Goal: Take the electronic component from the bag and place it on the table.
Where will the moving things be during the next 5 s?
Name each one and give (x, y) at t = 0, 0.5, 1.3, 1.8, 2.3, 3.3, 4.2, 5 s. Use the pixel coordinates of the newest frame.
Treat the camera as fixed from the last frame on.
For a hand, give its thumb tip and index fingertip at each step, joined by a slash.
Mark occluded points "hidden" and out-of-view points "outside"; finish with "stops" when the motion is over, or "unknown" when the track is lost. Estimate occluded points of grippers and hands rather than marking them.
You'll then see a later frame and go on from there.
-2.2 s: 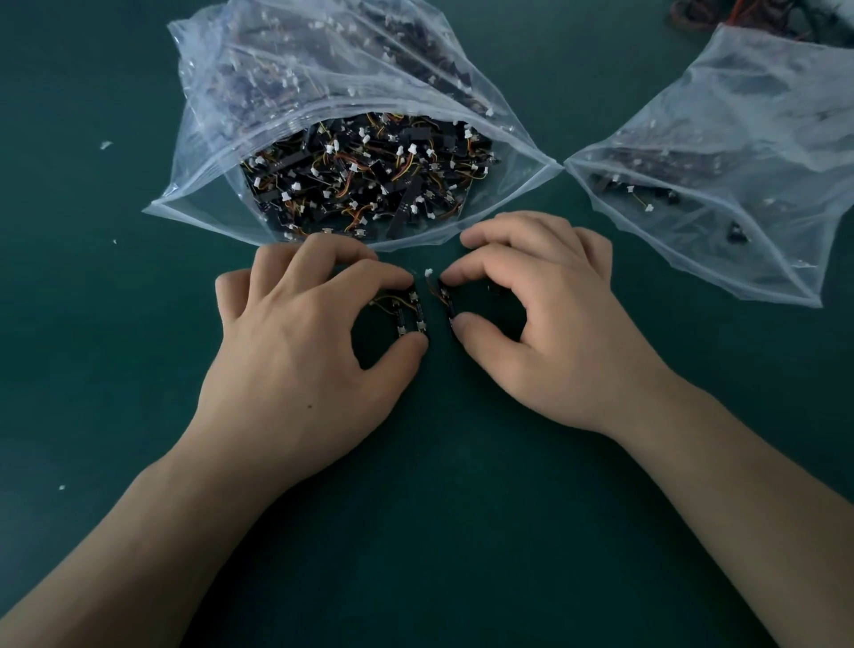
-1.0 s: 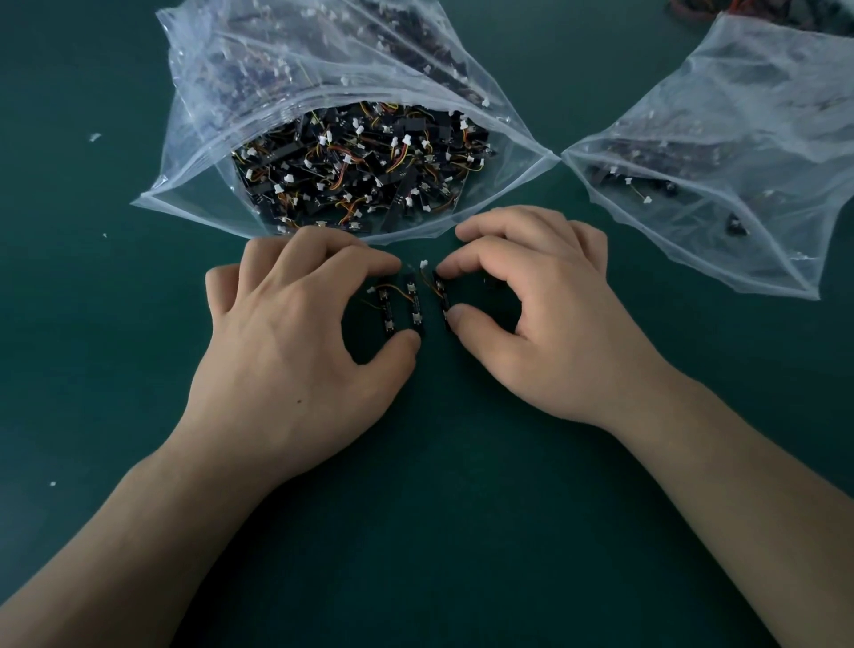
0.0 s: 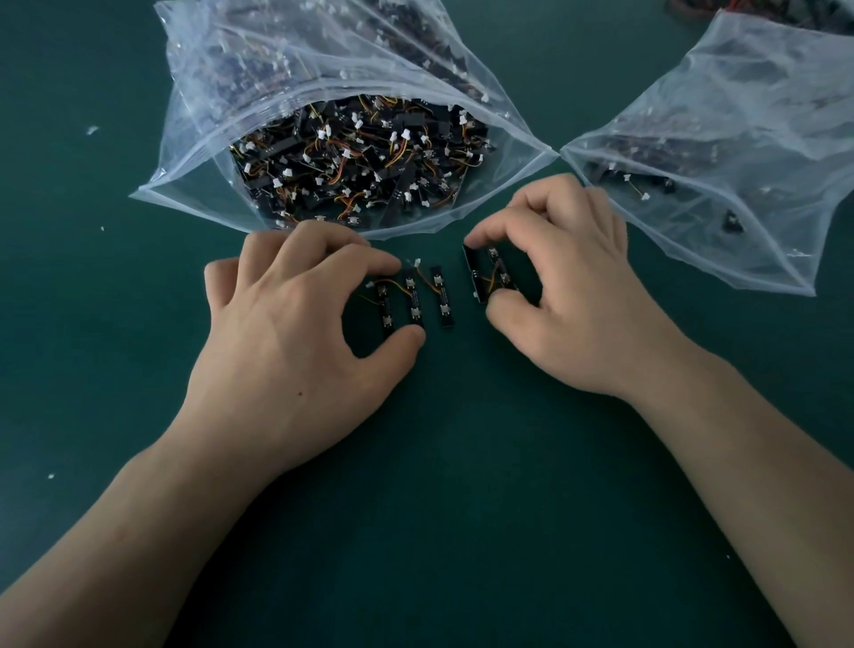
black circuit strip with orange wire: (474, 273) (471, 280) (491, 303) (475, 297) stops
black circuit strip with orange wire: (500, 267) (500, 267) hidden hidden hidden (533, 254) (441, 279) (437, 267)
left hand: (419, 327)/(400, 269) (423, 329)/(400, 270) (421, 329)/(401, 269) (421, 329)/(401, 269) (421, 327)/(402, 271) (423, 325)/(399, 265) (409, 290)/(405, 314) (422, 298)/(410, 321)
right hand: (497, 292)/(471, 247) (484, 307)/(463, 250) (513, 259)/(524, 294) (502, 251)/(490, 263) (482, 296)/(471, 261) (551, 247)/(533, 240) (470, 252)/(472, 266) (469, 257)/(476, 250)

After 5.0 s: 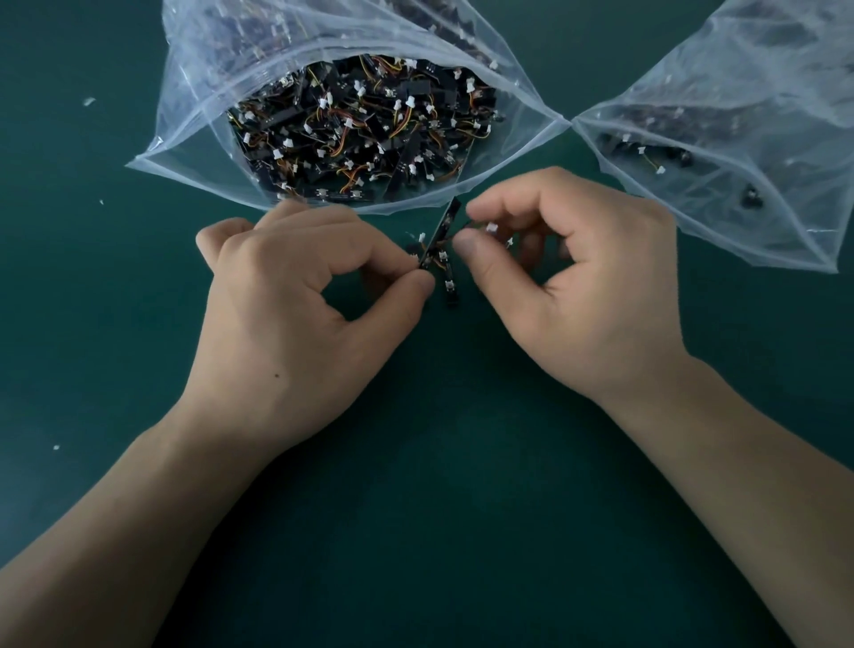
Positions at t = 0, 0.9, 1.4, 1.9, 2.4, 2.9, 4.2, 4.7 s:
black circuit strip with orange wire: (439, 234) (486, 198) (439, 280) (513, 193) (569, 164) (543, 197) (510, 253) (506, 265)
left hand: (424, 272)/(412, 295) (315, 268)/(334, 214) (297, 254)/(318, 194) (314, 255)/(337, 227) (370, 274)/(398, 244) (474, 385)/(484, 312) (486, 384)/(473, 319) (487, 379)/(479, 313)
right hand: (474, 230)/(481, 222) (534, 196)/(507, 188) (482, 257)/(487, 243) (559, 177)/(558, 161) (553, 181)/(537, 169) (581, 196)/(540, 208) (528, 257)/(526, 256) (522, 265)/(520, 262)

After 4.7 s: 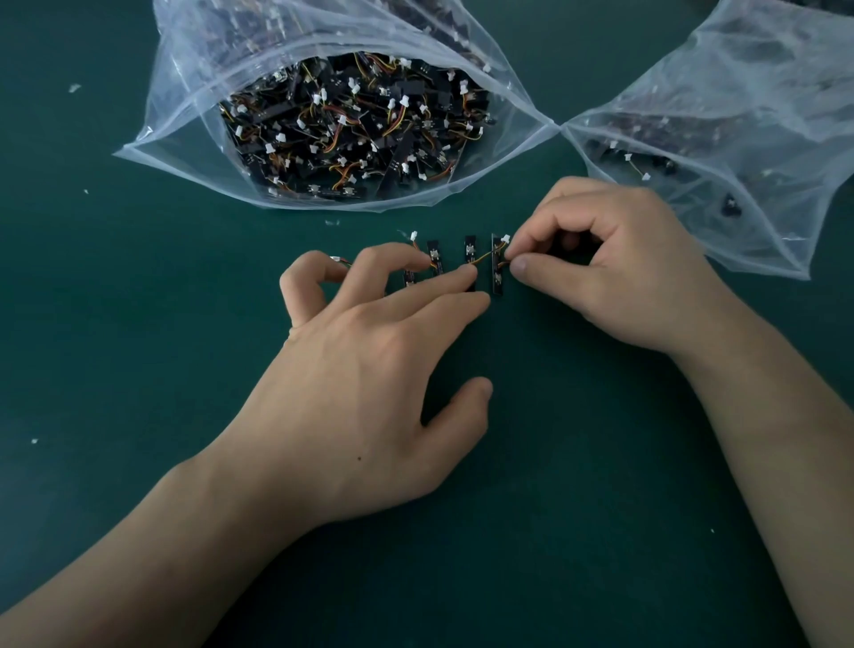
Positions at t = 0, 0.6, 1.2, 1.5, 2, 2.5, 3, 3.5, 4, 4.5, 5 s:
bunch of wired black circuit strips: hidden hidden hidden hidden hidden hidden (421, 91) (422, 94) (405, 407) (380, 468) (386, 500)
left hand: (477, 375)/(470, 311) (469, 350)/(484, 241) (354, 253)/(383, 203) (356, 250)/(377, 195) (358, 239)/(343, 178) (362, 241)/(356, 179) (360, 240)/(354, 178) (337, 240)/(344, 160) (345, 228)/(390, 211) (345, 248)/(397, 271) (358, 255)/(409, 277)
right hand: (513, 265)/(510, 261) (540, 267)/(538, 231) (488, 286)/(494, 213) (494, 283)/(492, 211) (479, 227)/(475, 195) (391, 166)/(393, 120) (410, 104)/(441, 123) (436, 102)/(449, 128) (472, 388)/(415, 366) (418, 431)/(407, 396) (426, 431)/(425, 428)

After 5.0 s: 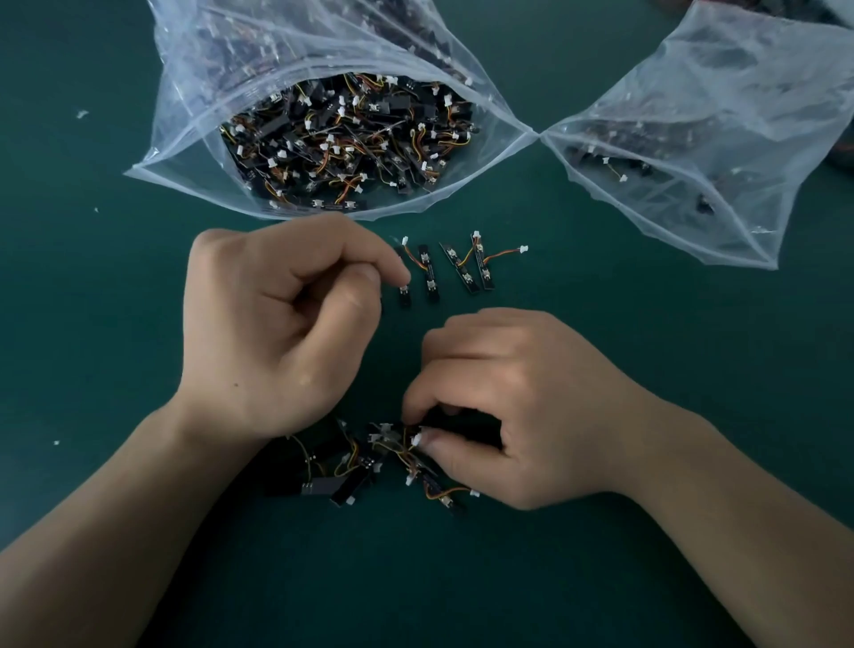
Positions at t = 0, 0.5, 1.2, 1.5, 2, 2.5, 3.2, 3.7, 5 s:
black circuit strip with orange wire: (400, 433) (432, 408) (466, 298) (452, 299) (435, 303) (456, 284) (500, 330) (494, 324) (504, 333)
left hand: (353, 261)/(401, 279) (370, 285)/(413, 302) (431, 286)/(439, 278) (411, 287)/(418, 290) (401, 288)/(407, 299) (409, 280)/(424, 269) (398, 323)/(413, 344) (406, 325)/(419, 344) (412, 332)/(429, 350)
right hand: (422, 423)/(421, 420) (452, 394)/(459, 393) (495, 313)/(462, 271) (444, 336)/(445, 278) (458, 289)/(461, 299) (464, 297)/(476, 308) (509, 336)/(520, 324) (485, 328)/(467, 295) (507, 340)/(510, 314)

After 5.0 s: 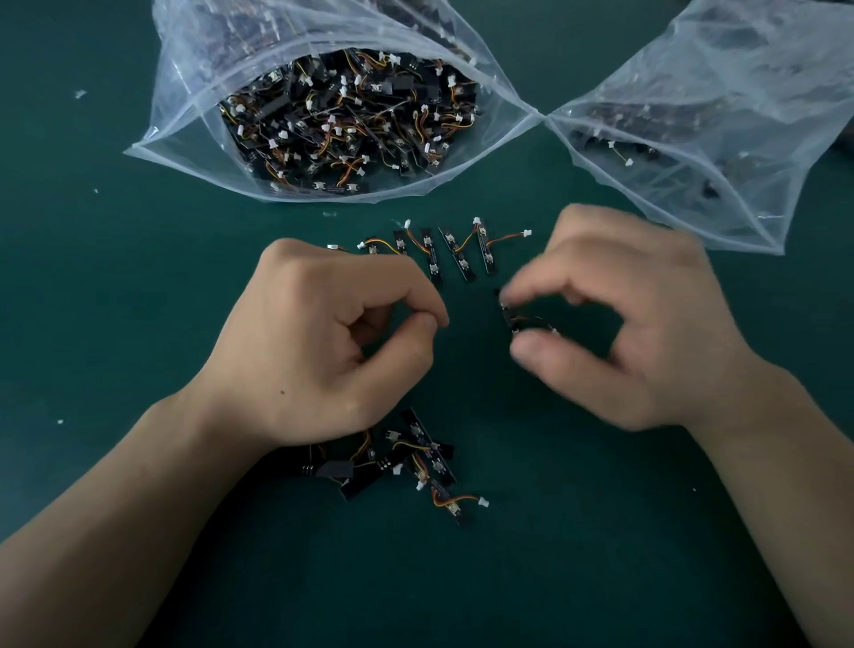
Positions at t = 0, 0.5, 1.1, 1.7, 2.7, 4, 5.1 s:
black circuit strip with orange wire: hidden (427, 438) (472, 338) (492, 292) (468, 317) (488, 312) (469, 307)
left hand: (414, 313)/(431, 331) (415, 306)/(434, 331) (436, 295)/(423, 335) (415, 271)/(440, 258) (447, 342)/(455, 358) (461, 378)/(505, 340) (461, 378)/(495, 342)
right hand: (510, 321)/(513, 295) (430, 442)/(441, 419) (484, 325)/(505, 336) (504, 290)/(528, 293) (502, 330)/(508, 303) (505, 317)/(503, 302) (504, 320)/(507, 299)

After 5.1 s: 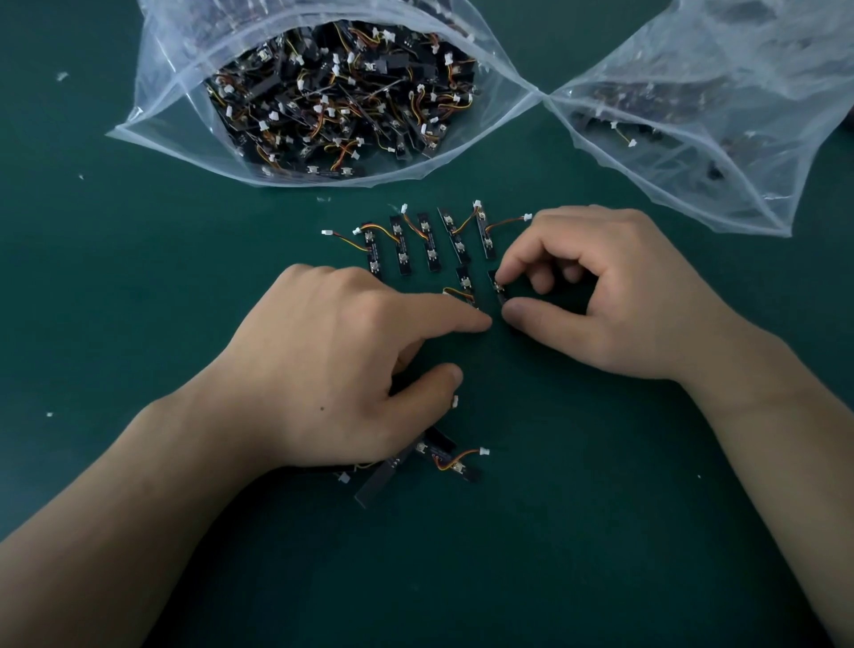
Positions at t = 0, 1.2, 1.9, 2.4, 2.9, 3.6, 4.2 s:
black circuit strip with orange wire: hidden (440, 408) (461, 318) (440, 319) (425, 378) (425, 378) (432, 349)
left hand: (460, 366)/(496, 329) (413, 412)/(407, 398) (448, 308)/(459, 309) (420, 296)/(445, 301) (398, 336)/(429, 337) (393, 298)/(408, 301) (393, 272)/(402, 279)
right hand: (504, 307)/(507, 286) (514, 286)/(513, 265) (499, 252)/(488, 238) (451, 314)/(469, 300) (480, 296)/(520, 316) (483, 314)/(472, 323) (462, 361)/(450, 367)

